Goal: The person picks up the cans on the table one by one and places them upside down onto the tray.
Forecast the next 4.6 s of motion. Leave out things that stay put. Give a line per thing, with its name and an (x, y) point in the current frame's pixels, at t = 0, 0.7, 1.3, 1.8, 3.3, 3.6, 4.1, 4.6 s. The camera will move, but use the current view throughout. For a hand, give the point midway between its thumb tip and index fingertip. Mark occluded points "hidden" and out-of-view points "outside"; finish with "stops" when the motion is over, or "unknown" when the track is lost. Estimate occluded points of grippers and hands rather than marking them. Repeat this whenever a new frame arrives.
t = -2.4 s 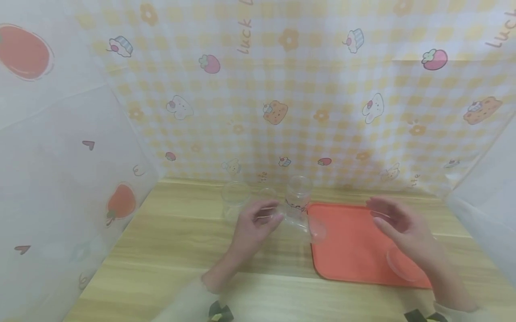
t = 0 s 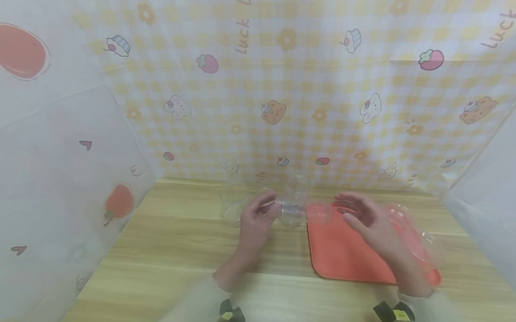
slim clear plastic can: (303, 212) (305, 211) (305, 210) (307, 209) (322, 211) (323, 211) (329, 209) (332, 208)
left hand: (276, 200) (278, 201) (277, 201) (281, 205) (254, 207) (246, 202) (241, 193) (242, 188)
right hand: (339, 207) (327, 212) (324, 212) (325, 212) (341, 211) (343, 211) (350, 209) (353, 209)

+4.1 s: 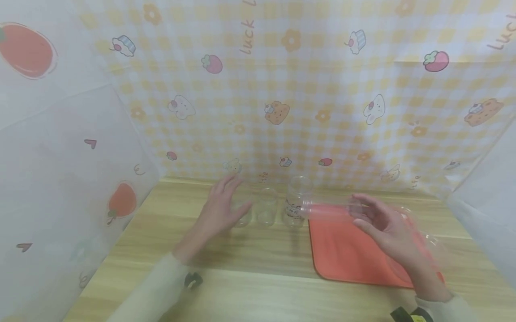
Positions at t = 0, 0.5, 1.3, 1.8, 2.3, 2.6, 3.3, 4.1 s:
slim clear plastic can: (331, 210) (334, 209) (338, 209) (341, 207) (347, 206) (350, 205) (356, 204) (366, 201)
right hand: (353, 210) (356, 211) (359, 210) (363, 210) (368, 210) (371, 209) (377, 208) (386, 203)

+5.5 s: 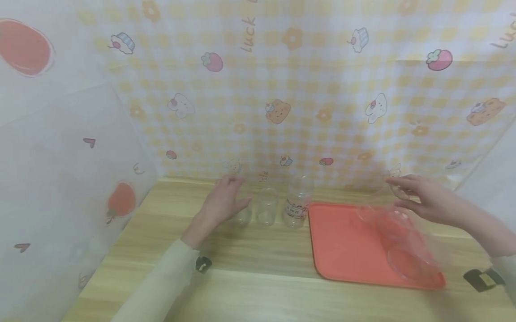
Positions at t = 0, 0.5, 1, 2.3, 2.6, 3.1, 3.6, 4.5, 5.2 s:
right hand: (392, 195) (383, 196) (377, 196) (371, 198) (371, 198) (369, 199) (372, 194) (377, 195) (382, 194)

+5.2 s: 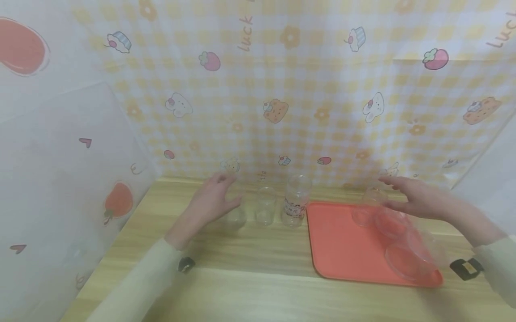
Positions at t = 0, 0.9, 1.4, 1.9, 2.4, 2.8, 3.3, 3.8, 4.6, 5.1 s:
wide clear plastic can: (230, 203) (225, 208) (225, 213) (226, 216) (230, 220) (234, 221) (239, 222) (244, 223) (250, 221) (254, 220)
left hand: (236, 189) (227, 194) (225, 198) (223, 201) (222, 204) (223, 205) (226, 206) (227, 207) (231, 207) (234, 204)
right hand: (380, 193) (392, 196) (398, 200) (398, 201) (395, 203) (392, 204) (384, 206) (381, 210) (367, 212) (363, 212)

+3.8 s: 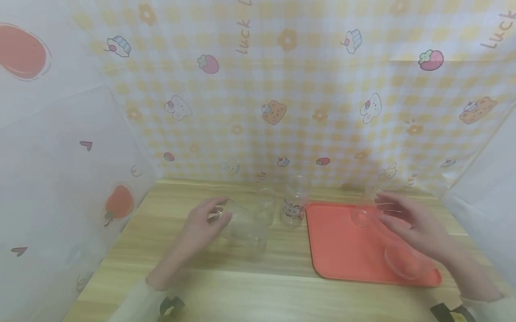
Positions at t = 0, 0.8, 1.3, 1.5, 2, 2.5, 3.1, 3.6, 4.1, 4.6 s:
wide clear plastic can: (244, 224) (250, 222) (254, 221) (255, 220) (258, 218) (261, 215) (265, 211) (268, 209) (271, 208) (275, 208)
left hand: (227, 208) (231, 208) (234, 205) (235, 205) (236, 205) (238, 203) (238, 200) (240, 196) (243, 195) (247, 194)
right hand: (379, 210) (365, 212) (361, 211) (359, 213) (351, 214) (346, 212) (340, 210) (337, 208) (331, 207) (326, 207)

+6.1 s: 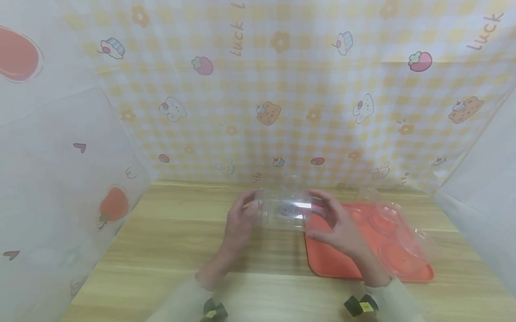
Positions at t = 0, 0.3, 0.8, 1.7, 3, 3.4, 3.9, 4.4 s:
wide clear plastic can: (284, 209) (285, 210) (285, 210) (293, 210) (308, 211) (310, 211) (313, 210) (315, 209)
left hand: (255, 197) (255, 197) (256, 197) (247, 198) (268, 192) stops
right hand: (306, 214) (303, 213) (303, 213) (309, 212) (329, 211) (330, 212) (334, 212) (336, 211)

